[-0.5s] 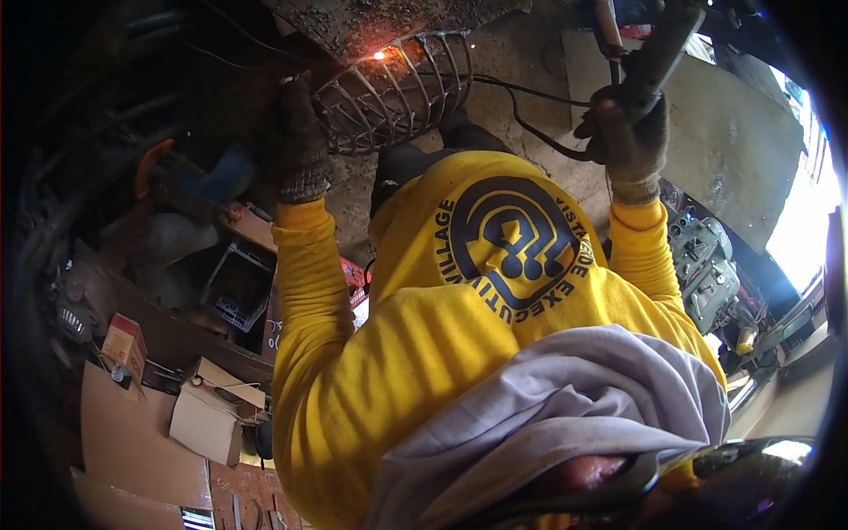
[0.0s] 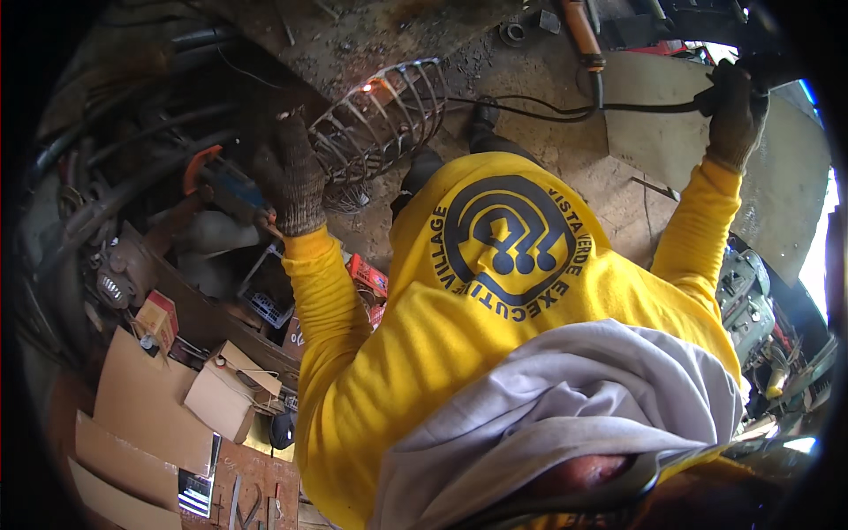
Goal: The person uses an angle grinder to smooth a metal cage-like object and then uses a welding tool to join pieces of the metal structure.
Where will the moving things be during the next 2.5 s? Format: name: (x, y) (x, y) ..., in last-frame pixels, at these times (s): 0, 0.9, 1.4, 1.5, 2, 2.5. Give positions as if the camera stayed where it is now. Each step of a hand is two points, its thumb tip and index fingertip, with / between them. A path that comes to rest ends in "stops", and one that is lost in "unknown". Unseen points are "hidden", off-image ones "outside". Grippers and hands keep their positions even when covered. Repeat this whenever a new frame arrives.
curved metal wire cage: (378, 119) (328, 128) (329, 144) (330, 142) (326, 78) (308, 27)
black welding tool with cable: (742, 79) (724, 32) (712, 9) (710, 9) hidden hidden
left hand: (296, 122)/(290, 110) (226, 178)/(191, 151) (189, 191)/(164, 175) (167, 174)/(165, 165) (176, 43)/(163, 65) outside

